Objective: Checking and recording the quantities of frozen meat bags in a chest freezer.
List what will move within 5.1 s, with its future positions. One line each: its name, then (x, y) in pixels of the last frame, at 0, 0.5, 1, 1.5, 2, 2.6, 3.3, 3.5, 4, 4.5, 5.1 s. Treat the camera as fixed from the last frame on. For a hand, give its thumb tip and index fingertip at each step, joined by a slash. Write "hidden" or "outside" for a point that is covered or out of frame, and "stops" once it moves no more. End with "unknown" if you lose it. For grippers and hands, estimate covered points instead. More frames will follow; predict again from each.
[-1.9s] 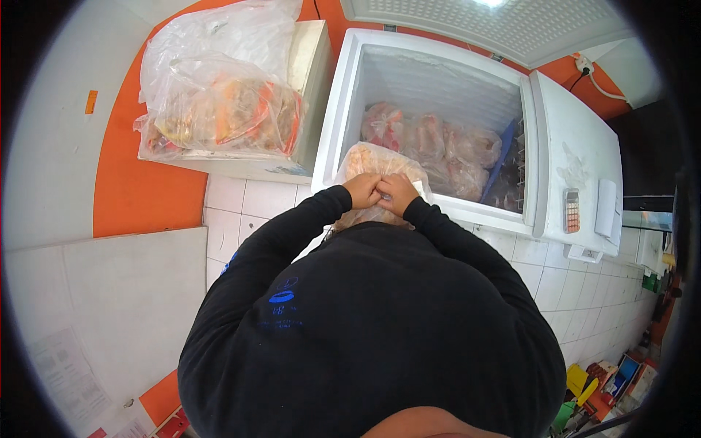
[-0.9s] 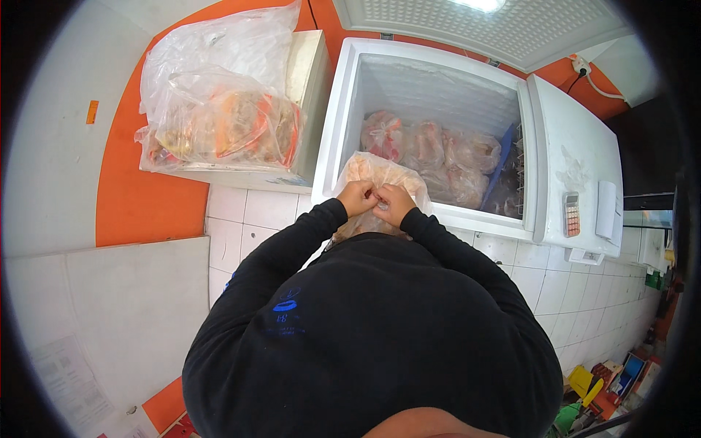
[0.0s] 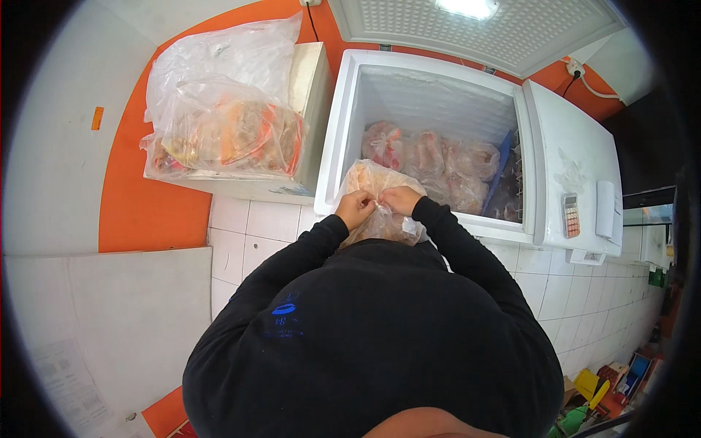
left hand: (374, 203)/(372, 200) (371, 200)/(372, 200) (372, 199)/(373, 197) (373, 193)/(372, 193) (373, 196)/(375, 194) (368, 191)/(366, 188) (370, 190)/(370, 188) (369, 191)/(370, 189) (371, 189)/(371, 190) (363, 182)/(371, 188) (373, 210)/(371, 194)
right hand: (382, 203)/(380, 200) (372, 211)/(379, 205) (375, 205)/(381, 203) (373, 203)/(383, 202) (376, 204)/(383, 203) (377, 200)/(376, 199) (374, 193)/(371, 195) (375, 189)/(369, 194) (370, 198)/(371, 202) (388, 186)/(385, 190) (382, 207)/(380, 196)

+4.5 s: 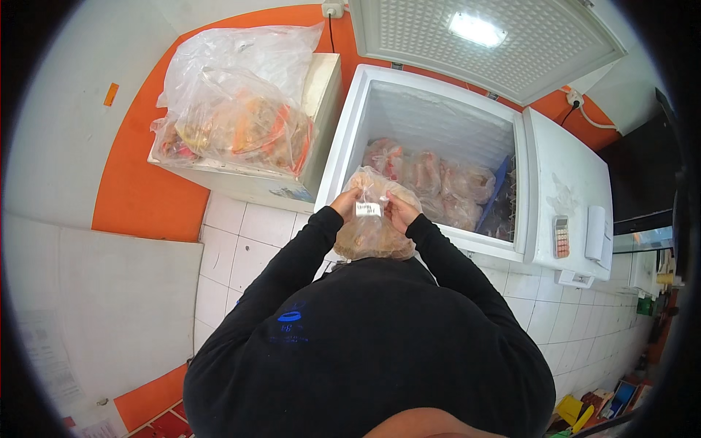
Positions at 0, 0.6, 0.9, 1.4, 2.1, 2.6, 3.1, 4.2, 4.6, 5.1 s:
clear carrier bag of frozen meat with white label: (376, 215) (376, 215) (375, 216) (367, 219) (372, 222) (372, 231) (385, 224) (348, 236) (361, 237) (350, 241)
frozen meat packet with red print: hidden hidden hidden hidden (390, 208) (364, 232) (363, 223) (402, 217) (416, 218) (414, 211)
left hand: (362, 189)/(369, 196) (370, 217)/(369, 201) (363, 214)/(360, 207) (327, 176)/(323, 194) (281, 226)/(266, 236) (349, 299)/(309, 262) (355, 299)/(319, 252) (340, 306)/(304, 267) (349, 300)/(314, 266) (350, 289)/(318, 261)
right hand: (386, 194)/(383, 198) (379, 215)/(377, 204) (394, 212)/(390, 204) (398, 215)/(405, 212) (498, 160)/(497, 185) (472, 197)/(484, 208) (354, 255)/(355, 249) (427, 221)/(425, 213) (446, 212)/(440, 205) (459, 211)/(445, 205)

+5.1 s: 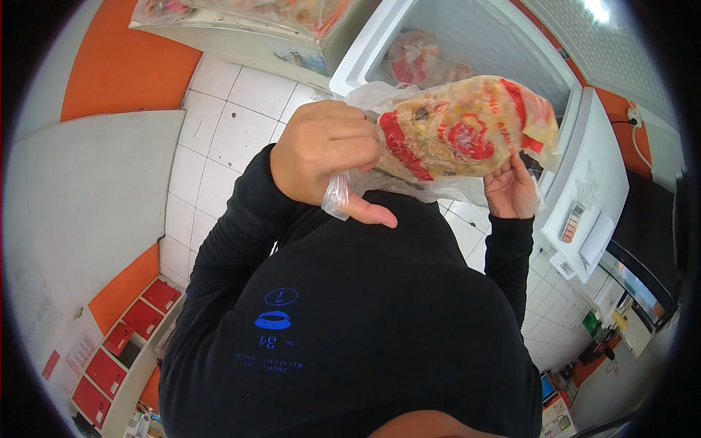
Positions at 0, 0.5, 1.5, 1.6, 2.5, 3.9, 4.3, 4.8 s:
clear carrier bag of frozen meat with white label: (407, 148) (404, 167) (447, 135) (449, 134) (414, 134) (394, 139) (399, 152) (394, 167)
frozen meat packet with red print: (466, 129) (486, 122) (432, 122) (433, 121) hidden hidden hidden hidden
left hand: (385, 215)/(352, 165) (390, 210)/(359, 156) (403, 226)/(377, 153) (403, 224)/(375, 153) unknown
right hand: (516, 155)/(503, 140) (537, 162)/(529, 138) (390, 133)/(388, 125) (387, 132)/(384, 123) (389, 128)/(384, 117) (534, 188)/(536, 176) (535, 218)/(542, 216) (539, 225)/(545, 224)

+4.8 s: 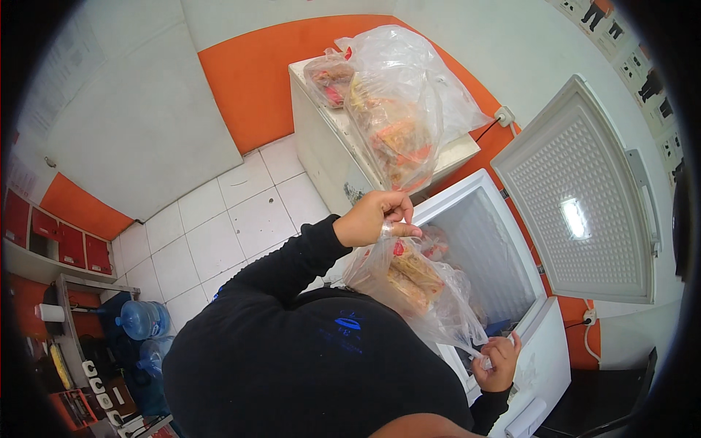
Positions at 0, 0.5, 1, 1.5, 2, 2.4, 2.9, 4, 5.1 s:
clear carrier bag of frozen meat with white label: (411, 283) (423, 287) (418, 279) (423, 286) (403, 255) (398, 250) (415, 244) (409, 251) (412, 243)
left hand: (416, 236)/(405, 225) (416, 229)/(406, 222) (446, 223)/(436, 215) (505, 245)/(501, 241) (486, 258)/(494, 253) (484, 234)/(498, 232) (413, 250)/(424, 219) (431, 232)/(429, 240) (455, 197)/(460, 191)
right hand: (481, 359)/(486, 357) (483, 359)/(494, 341) (424, 294)/(430, 277) (455, 246)/(449, 238) (423, 253)/(416, 244) (422, 249)/(418, 238) (457, 236)/(430, 230) (439, 233)/(450, 242) (456, 247)/(442, 257)

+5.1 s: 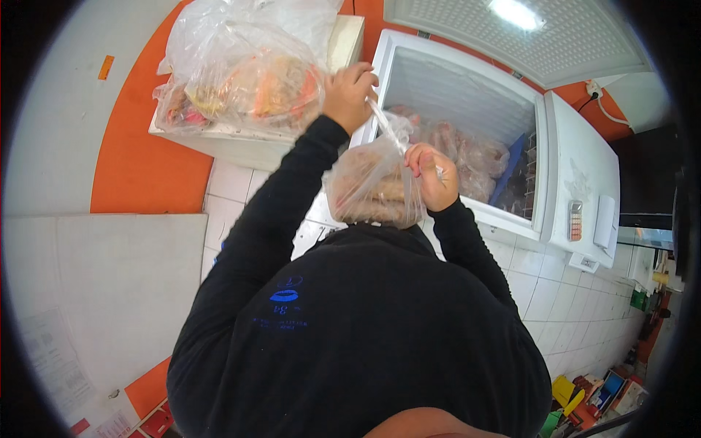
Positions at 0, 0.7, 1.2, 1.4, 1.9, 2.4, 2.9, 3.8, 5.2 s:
clear carrier bag of frozen meat with white label: (377, 182) (386, 185) (391, 188) (392, 188) (386, 187) stops
left hand: (376, 93)/(375, 84) (348, 93)/(354, 80) (352, 215)/(370, 174) (382, 195)/(386, 157) (371, 188)/(367, 168) (360, 171)/(344, 167) (360, 180)/(350, 180) (381, 182)/(384, 167) (380, 172)/(382, 168)
right hand: (421, 155)/(416, 173) (418, 199)/(421, 200) (413, 192)/(414, 186) (410, 189)/(413, 183) (400, 194)/(407, 195) (407, 206)/(412, 209) (376, 169)/(372, 165) (394, 175)/(391, 166) (393, 174)/(396, 174)

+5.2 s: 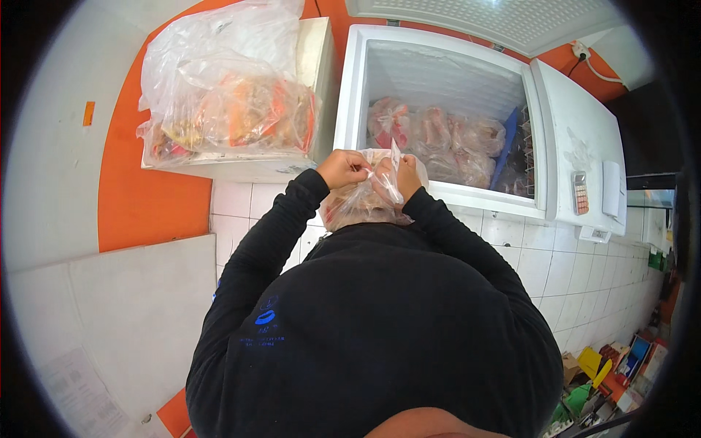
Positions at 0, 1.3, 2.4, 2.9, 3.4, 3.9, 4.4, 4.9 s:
clear carrier bag of frozen meat with white label: (370, 189) (416, 138) (383, 161) hidden hidden hidden hidden hidden
large clear bag of orange-striped meat packets: (239, 112) (239, 112) (239, 112) (239, 112) (218, 112) (196, 106) (224, 114) (222, 111)
left hand: (365, 174)/(368, 170) (288, 261)/(282, 258) (327, 302)/(326, 304) (289, 242)/(283, 239) (228, 105)/(217, 90) (215, 149)/(216, 142) (222, 115)/(208, 101) (271, 116)/(270, 117)
right hand: (379, 174)/(383, 173) (421, 137)/(416, 129) (394, 167)/(391, 166) (289, 68)/(283, 49) (250, 66)/(246, 36) (189, 108)/(178, 104) (267, 116)/(252, 95) (224, 86)/(216, 82)

